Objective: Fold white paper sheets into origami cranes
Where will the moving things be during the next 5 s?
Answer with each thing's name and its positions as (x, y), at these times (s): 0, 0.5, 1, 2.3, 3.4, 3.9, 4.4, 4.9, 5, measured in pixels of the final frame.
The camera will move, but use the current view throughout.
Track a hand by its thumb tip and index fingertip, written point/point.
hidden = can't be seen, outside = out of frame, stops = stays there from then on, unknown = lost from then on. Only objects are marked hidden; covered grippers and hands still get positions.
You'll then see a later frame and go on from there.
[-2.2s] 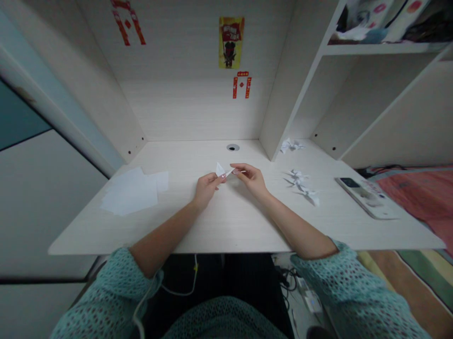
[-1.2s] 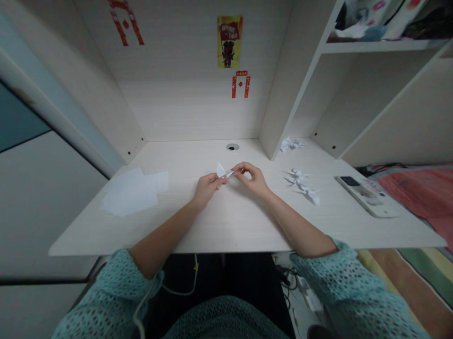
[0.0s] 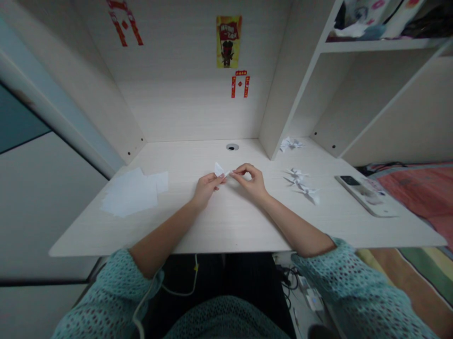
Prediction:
right hand: (232, 174)/(235, 175) (232, 173)/(235, 174) (233, 171)/(232, 172) (232, 175)/(233, 176) (235, 170)/(233, 174) (232, 173)/(232, 176) (229, 175)/(229, 178) (225, 181)/(226, 185) (225, 182)/(225, 185)

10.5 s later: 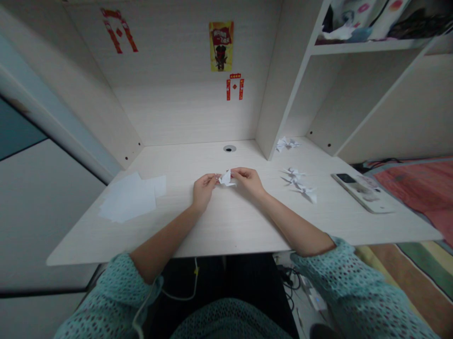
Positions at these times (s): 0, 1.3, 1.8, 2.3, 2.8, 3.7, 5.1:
left hand: (218, 176)/(221, 176) (227, 184)/(227, 184) (226, 182)/(227, 186) (223, 181)/(225, 188) (223, 180)/(223, 189) (216, 173)/(218, 184) (213, 170)/(215, 180)
right hand: (231, 172)/(228, 174) (229, 175)/(232, 180) (228, 178)/(230, 182) (226, 179)/(227, 187) (224, 179)/(226, 190) (228, 173)/(230, 185) (228, 173)/(228, 184)

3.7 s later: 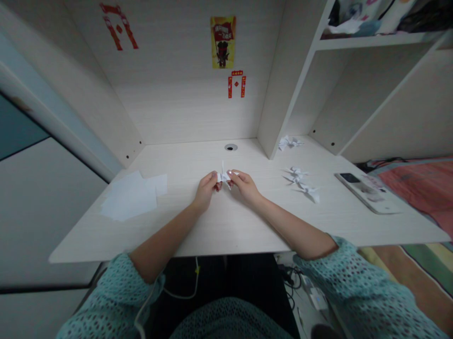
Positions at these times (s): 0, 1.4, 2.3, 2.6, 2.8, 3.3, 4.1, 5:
left hand: (217, 173)/(219, 183) (214, 169)/(216, 179) (221, 175)/(222, 185) (220, 174)/(221, 184) (220, 174)/(222, 185) (218, 172)/(225, 182) (229, 183)/(227, 178) (230, 184)/(226, 180)
right hand: (229, 172)/(231, 184) (229, 173)/(229, 184) (231, 172)/(233, 184) (231, 171)/(233, 184) (234, 170)/(230, 174) (236, 175)/(227, 168) (234, 177)/(226, 172) (231, 179)/(235, 185)

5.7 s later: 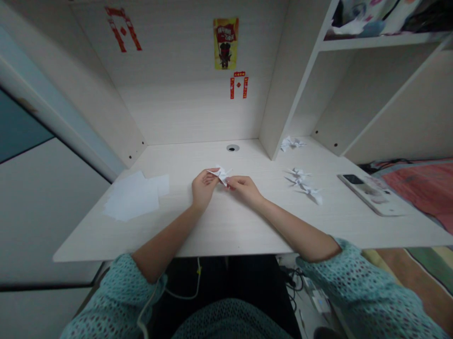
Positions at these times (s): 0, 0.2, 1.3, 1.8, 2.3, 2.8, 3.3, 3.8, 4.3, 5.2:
white origami crane: (222, 175) (223, 176) (225, 176) (222, 175) (223, 176) (223, 177) (222, 177) (230, 180) (286, 185) (297, 182)
left hand: (221, 178)/(219, 171) (221, 179)/(221, 173) (224, 181)/(225, 178) (222, 178)/(221, 174) (223, 179)/(223, 176) (222, 180)/(222, 175) (221, 180)/(222, 175) (227, 183)/(227, 178) (233, 187)/(232, 184) (232, 187)/(233, 188)
right hand: (227, 179)/(226, 190) (225, 182)/(226, 188) (225, 182)/(226, 185) (231, 178)/(230, 176) (235, 173)/(233, 174) (238, 169)/(235, 172) (234, 174)/(235, 176) (243, 177)/(244, 180) (297, 179)/(297, 178) (305, 171)/(304, 169)

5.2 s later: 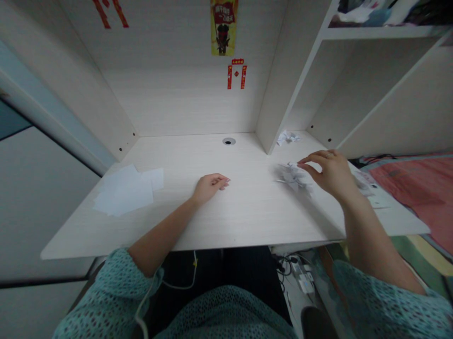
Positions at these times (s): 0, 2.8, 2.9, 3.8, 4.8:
white square paper sheet: (134, 192) hidden (136, 191) (221, 170) (222, 163)
right hand: (300, 166)/(299, 164) (227, 181)/(222, 175) (227, 181)/(223, 175) (228, 170)/(230, 177) (240, 160)/(237, 163)

